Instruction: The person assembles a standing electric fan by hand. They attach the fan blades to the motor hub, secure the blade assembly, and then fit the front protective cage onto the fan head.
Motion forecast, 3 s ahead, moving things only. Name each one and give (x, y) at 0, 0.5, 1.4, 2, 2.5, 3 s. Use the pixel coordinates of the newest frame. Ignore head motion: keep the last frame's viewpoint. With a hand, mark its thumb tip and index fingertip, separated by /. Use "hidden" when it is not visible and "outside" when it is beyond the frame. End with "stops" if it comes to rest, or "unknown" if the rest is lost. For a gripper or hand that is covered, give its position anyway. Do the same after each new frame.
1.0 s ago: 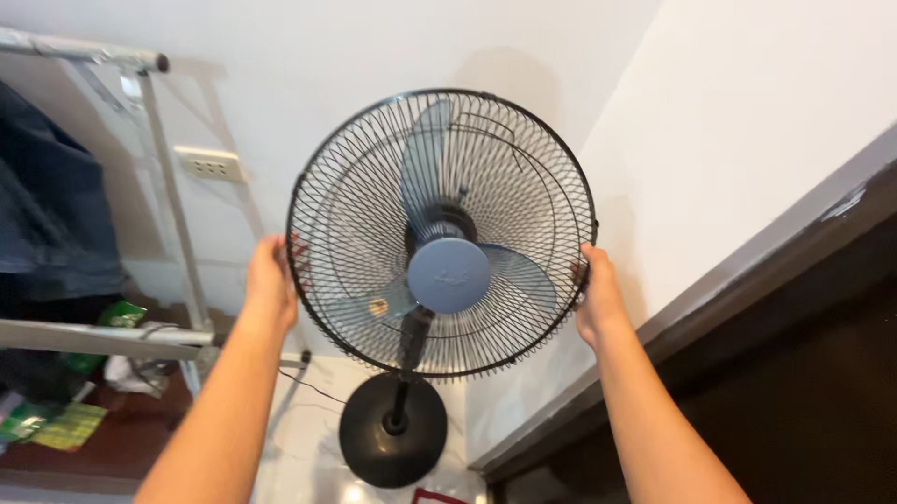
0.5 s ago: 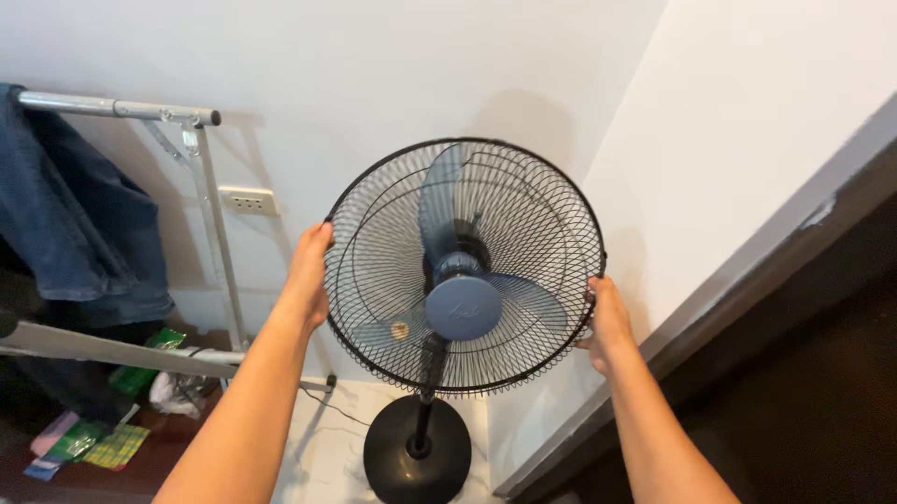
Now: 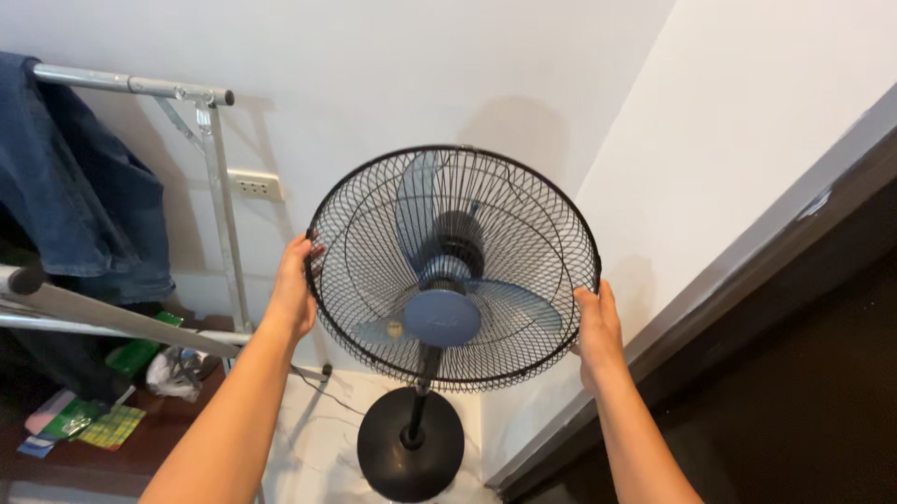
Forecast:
black standing fan with blue blades: (447, 287) (442, 305) (441, 326) (459, 342) stops
left hand: (303, 243)/(317, 231) (295, 271)/(313, 253) (286, 280)/(294, 269) (258, 310)/(311, 292) (225, 404)/(289, 382) (218, 428)/(283, 400)
right hand: (581, 292)/(587, 279) (575, 337)/(601, 313) (578, 363)/(607, 343) (625, 434)/(615, 392) outside/(548, 488) outside

